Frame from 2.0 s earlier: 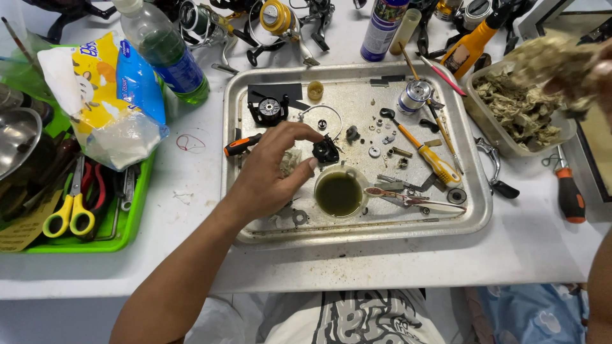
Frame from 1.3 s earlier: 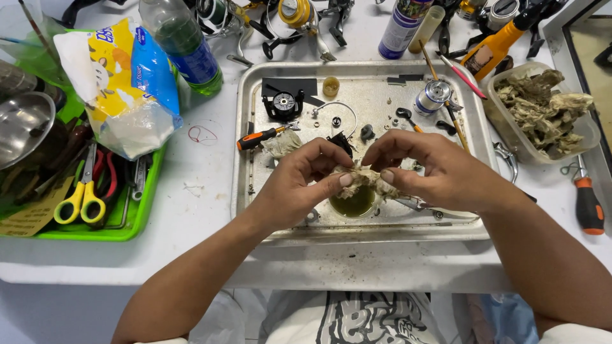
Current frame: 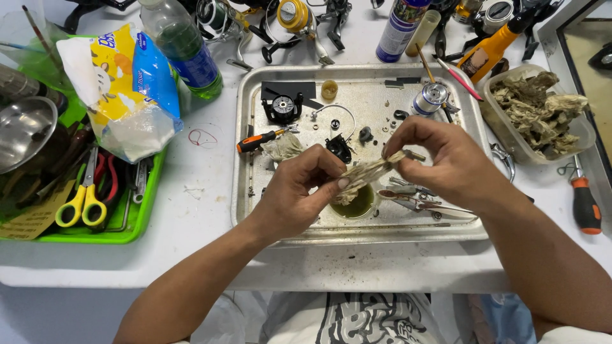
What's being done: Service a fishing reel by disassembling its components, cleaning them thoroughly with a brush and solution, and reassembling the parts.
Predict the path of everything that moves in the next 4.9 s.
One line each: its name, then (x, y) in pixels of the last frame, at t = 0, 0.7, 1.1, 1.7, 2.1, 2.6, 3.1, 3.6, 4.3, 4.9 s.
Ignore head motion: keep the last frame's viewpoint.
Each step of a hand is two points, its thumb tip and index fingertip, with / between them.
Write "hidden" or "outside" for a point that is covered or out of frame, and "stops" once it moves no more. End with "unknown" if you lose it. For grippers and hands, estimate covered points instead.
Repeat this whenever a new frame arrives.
small stained tissue wad: (356, 180) (356, 183) (363, 193) (340, 163) (344, 169) (349, 184) (352, 180) (354, 177) (339, 164) (338, 161)
torn stained tissue scrap: (404, 158) (441, 154) hidden hidden hidden hidden hidden hidden hidden hidden
torn stained tissue scrap: hidden hidden (405, 166) (550, 101) (555, 100) hidden hidden hidden hidden hidden
torn stained tissue scrap: hidden hidden hidden hidden hidden hidden hidden hidden (515, 73) (552, 103)
left hand: (347, 184)/(340, 182) (357, 189)/(360, 151) (358, 194)/(363, 191) (333, 163)/(336, 162) (337, 176)/(341, 166) (345, 187)/(345, 175) (345, 180)/(351, 170) (353, 190)/(357, 157) (342, 171)/(343, 155) (341, 168)/(339, 161)
right hand: (399, 165)/(390, 157) (460, 157)/(452, 142) (395, 177)/(387, 167) (553, 95)/(560, 85) (565, 77)/(577, 82) (363, 197)/(358, 161) (361, 186)/(367, 160) (365, 172)/(370, 164) (506, 71)/(536, 55) (547, 106)/(553, 97)

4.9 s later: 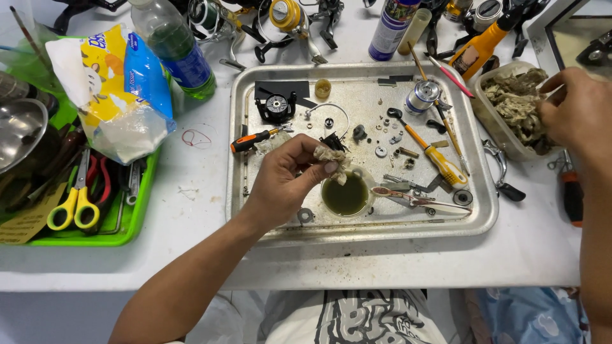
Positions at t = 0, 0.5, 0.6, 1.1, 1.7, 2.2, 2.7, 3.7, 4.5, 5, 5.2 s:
small stained tissue wad: (332, 161) (335, 160) (336, 160) (353, 188) (349, 174) (347, 175) (350, 176) (371, 158) (369, 177) (343, 191) (342, 194)
black reel body with silver foot: (266, 193) (266, 193) (266, 193) (266, 193) hidden hidden hidden (283, 197) (267, 191) (312, 148) (310, 147)
left hand: (335, 167)/(333, 160) (339, 171)/(333, 150) (340, 172)/(333, 143) (351, 192)/(352, 140) (350, 182)/(348, 153) (346, 176)/(347, 177) (342, 174)/(345, 175) (270, 218)/(269, 185) (255, 214)/(254, 172) (297, 168)/(301, 128) (302, 165)/(302, 128)
right hand: (537, 103)/(543, 94) (552, 89)/(578, 62) (541, 83)/(565, 60) (359, 197)/(349, 177) (357, 176)/(350, 169) (352, 176)/(350, 173) (348, 179)/(342, 167) (373, 156)/(371, 152) (369, 179)/(363, 174) (340, 195)/(343, 190) (341, 192)/(348, 193)

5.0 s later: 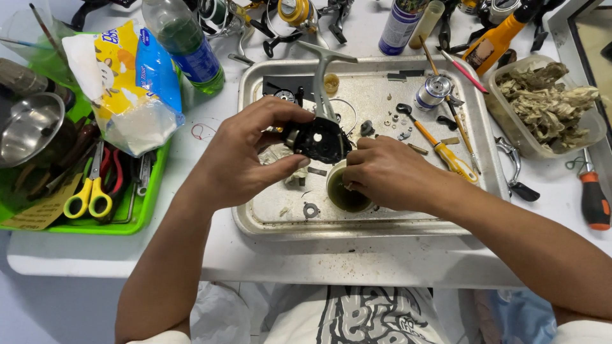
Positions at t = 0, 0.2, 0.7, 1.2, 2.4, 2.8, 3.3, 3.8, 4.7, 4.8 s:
small stained tissue wad: (351, 185) (350, 188) (363, 176) hidden hidden hidden (364, 163) (365, 172) (375, 155) (370, 158)
black reel body with silver foot: (318, 139) (318, 138) (322, 140) (346, 160) (348, 157) (351, 157) stops
left hand: (304, 160)/(309, 120) (310, 157)/(310, 121) (320, 164)/(314, 128) (351, 187)/(343, 151) (351, 183)/(339, 159) (353, 183)/(337, 158) (356, 191)/(337, 159) (359, 197)/(342, 164) (359, 191)/(341, 153) (359, 191)/(342, 154)
right hand: (348, 189)/(351, 184) (349, 186)/(357, 187) (363, 181)/(362, 175) (360, 164)/(364, 156) (357, 170)/(353, 160) (358, 169)/(357, 160) (370, 166)/(364, 152) (373, 172)/(363, 164) (383, 158)/(380, 148) (377, 157)/(374, 150)

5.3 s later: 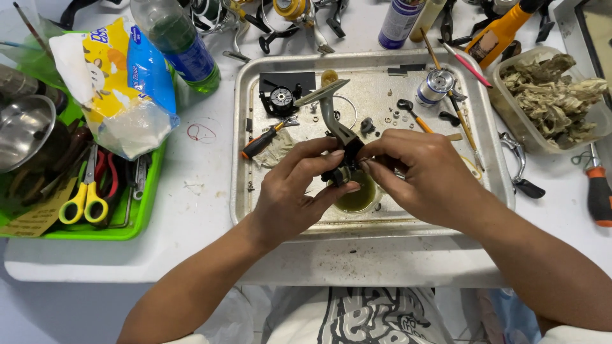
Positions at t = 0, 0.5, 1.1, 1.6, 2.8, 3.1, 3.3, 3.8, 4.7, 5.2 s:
small stained tissue wad: hidden hidden (385, 159) (358, 165) (369, 160) (360, 172) (353, 171) (345, 172) stops
black reel body with silver foot: (347, 161) (347, 161) (349, 160) (349, 162) (334, 162) (337, 165) (337, 165) stops
left hand: (353, 188)/(339, 156) (354, 191)/(340, 159) (341, 195)/(329, 152) (349, 198)/(340, 152) (320, 184)/(331, 142) (321, 187)/(336, 130) (325, 190)/(339, 130) (329, 189)/(343, 132) stops
right hand: (366, 166)/(360, 158) (362, 170)/(352, 170) (398, 167)/(382, 149) (364, 170)/(362, 159) (376, 169)/(373, 158) (372, 180)/(366, 165) (364, 173)/(358, 167) (350, 178)/(353, 170) (350, 174)/(351, 161) (349, 176)/(348, 172)

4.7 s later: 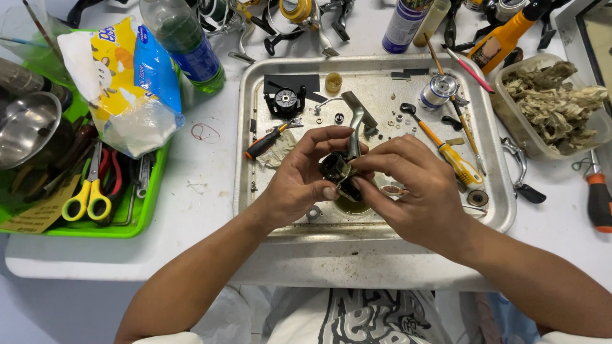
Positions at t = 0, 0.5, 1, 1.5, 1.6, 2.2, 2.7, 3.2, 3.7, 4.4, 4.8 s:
small stained tissue wad: (349, 173) (347, 175) (349, 179) (348, 180) (354, 180) (350, 179) (347, 188) (348, 193) (352, 175) (362, 179) (359, 182)
left hand: (335, 190)/(348, 134) (331, 188)/(350, 134) (333, 190)/(351, 132) (332, 186)/(348, 128) (331, 187)/(347, 127) (332, 189)/(350, 127) (336, 190)/(349, 128) (338, 193)/(350, 130) (334, 197)/(350, 129) (347, 201)/(350, 129) (354, 204)/(351, 129)
right hand: (355, 176)/(356, 163) (353, 178)/(352, 174) (354, 179)/(354, 177) (358, 183)/(355, 180) (366, 180)/(362, 176) (359, 185)/(359, 180) (355, 184)/(353, 184) (363, 189)/(358, 190) (358, 181)/(359, 177) (360, 184)/(364, 182) (368, 192)/(368, 185)

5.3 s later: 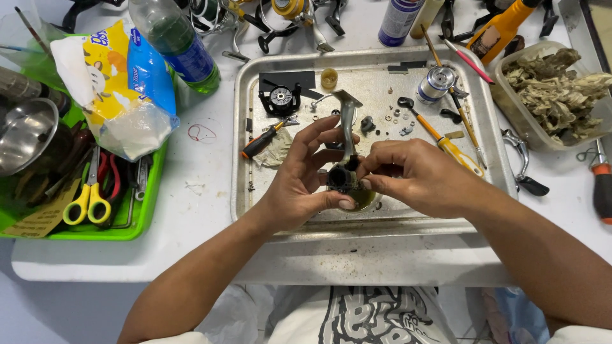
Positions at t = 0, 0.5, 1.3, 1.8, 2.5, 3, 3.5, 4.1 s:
small stained tissue wad: (359, 180) (375, 164) (353, 180) (347, 183) (352, 190) (353, 189) (362, 173) (365, 178)
left hand: (352, 203)/(335, 120) (335, 197)/(330, 114) (338, 197)/(333, 113) (332, 193)/(334, 111) (341, 198)/(336, 113) (335, 193)/(333, 110) (334, 196)/(331, 109) (329, 193)/(333, 109)
right hand: (364, 185)/(359, 185) (388, 163)/(371, 159) (366, 185)/(356, 177) (364, 186)/(357, 177) (364, 187)/(362, 187) (365, 183)/(363, 182) (372, 180)/(374, 171) (372, 186)/(368, 177)

